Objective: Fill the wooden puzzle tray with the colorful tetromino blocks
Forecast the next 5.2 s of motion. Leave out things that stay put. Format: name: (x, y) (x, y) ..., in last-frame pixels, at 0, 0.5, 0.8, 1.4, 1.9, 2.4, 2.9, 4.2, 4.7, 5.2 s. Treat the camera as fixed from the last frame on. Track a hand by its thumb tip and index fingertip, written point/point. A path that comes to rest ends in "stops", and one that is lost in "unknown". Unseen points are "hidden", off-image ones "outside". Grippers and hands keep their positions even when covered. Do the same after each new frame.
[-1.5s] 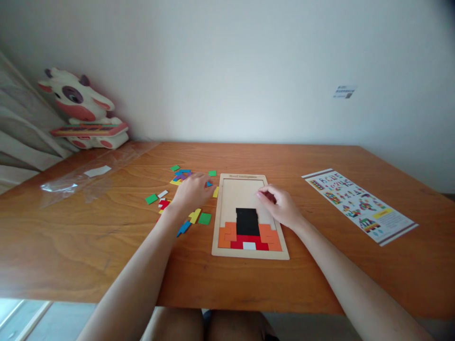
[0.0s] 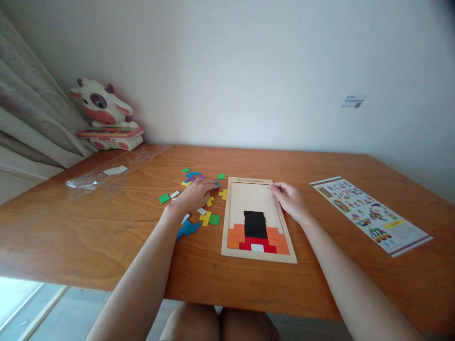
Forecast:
green square block: (214, 219) (214, 219) (214, 219) (214, 219) (214, 219) (214, 219) (218, 220) (249, 204) stops
left hand: (208, 192)/(219, 189) (223, 214)/(220, 209) (215, 225)/(215, 215) (241, 216)/(241, 217) (236, 209)/(235, 211) (213, 224)/(213, 216) (216, 223)/(213, 218) (247, 199)/(247, 200) (221, 186)/(221, 186) (216, 184)/(216, 184)
right hand: (270, 186)/(269, 190) (269, 186)/(268, 190) (265, 194)/(264, 194) (266, 216)/(260, 207) (265, 214)/(259, 205) (264, 206)/(260, 205) (263, 204)/(259, 204) (251, 201)/(249, 199) (249, 206)/(248, 205) (250, 203)/(250, 204)

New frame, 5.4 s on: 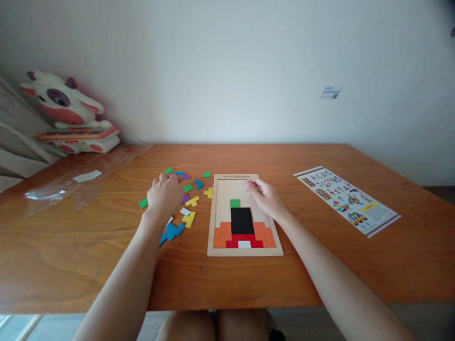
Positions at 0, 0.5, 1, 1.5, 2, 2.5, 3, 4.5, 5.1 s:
green square block: (188, 188) (188, 188) (193, 187) (234, 194) (246, 196) (245, 202) stops
green square block: (206, 174) (206, 174) (206, 174) (206, 174) (206, 174) (206, 174) (206, 174) (205, 189) (214, 187)
left hand: (180, 185)/(178, 180) (193, 190)/(196, 186) (195, 190)/(193, 179) (232, 199)/(229, 190) (234, 203)/(236, 200) (234, 205)/(237, 204) (235, 203)/(237, 203) (208, 190)/(206, 185) (216, 188)/(215, 186)
right hand: (246, 184)/(244, 186) (253, 179)/(252, 180) (254, 178)/(252, 179) (236, 199)/(232, 193) (246, 197)/(244, 194) (244, 201)/(243, 199) (243, 200)/(245, 199) (248, 191)/(245, 194) (242, 200)/(234, 200)

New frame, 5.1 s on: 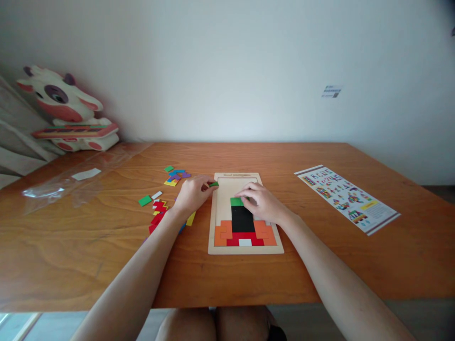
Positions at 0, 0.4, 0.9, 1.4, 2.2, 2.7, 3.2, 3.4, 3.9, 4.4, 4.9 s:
green square block: (214, 185) (232, 192) (235, 191) (235, 195) stops
green square block: (145, 201) (145, 201) (145, 201) (145, 201) (145, 201) (155, 197) (165, 194) (169, 192) (172, 192) (223, 190) (248, 184)
left hand: (216, 186)/(215, 185) (234, 195)/(235, 186) (236, 203)/(233, 200) (237, 205)/(234, 201) (193, 179)/(195, 173) (160, 197)/(165, 195) (161, 194)/(164, 195) (167, 192)/(169, 191) (174, 196)/(170, 192) (219, 191)/(217, 184) (238, 200)/(239, 193)
right hand: (242, 198)/(234, 198) (237, 193)/(235, 193) (236, 190)/(235, 188) (239, 192)/(232, 192) (239, 189)/(236, 185) (238, 190)/(236, 186) (248, 179)/(247, 178) (249, 178)/(248, 177) (250, 177)/(249, 176) (234, 194)/(231, 185) (249, 184)/(247, 179)

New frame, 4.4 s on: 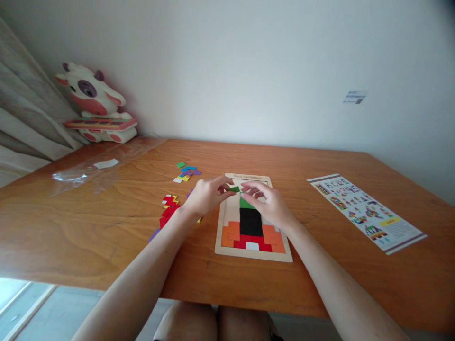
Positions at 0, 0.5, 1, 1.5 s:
green square block: (235, 189) (259, 187) (255, 197) (256, 197)
left hand: (230, 191)/(228, 184) (248, 201)/(249, 195) (246, 204)/(248, 200) (246, 205)/(249, 201)
right hand: (245, 195)/(242, 186) (260, 186)/(258, 182) (256, 193)/(251, 193) (255, 196)/(251, 194)

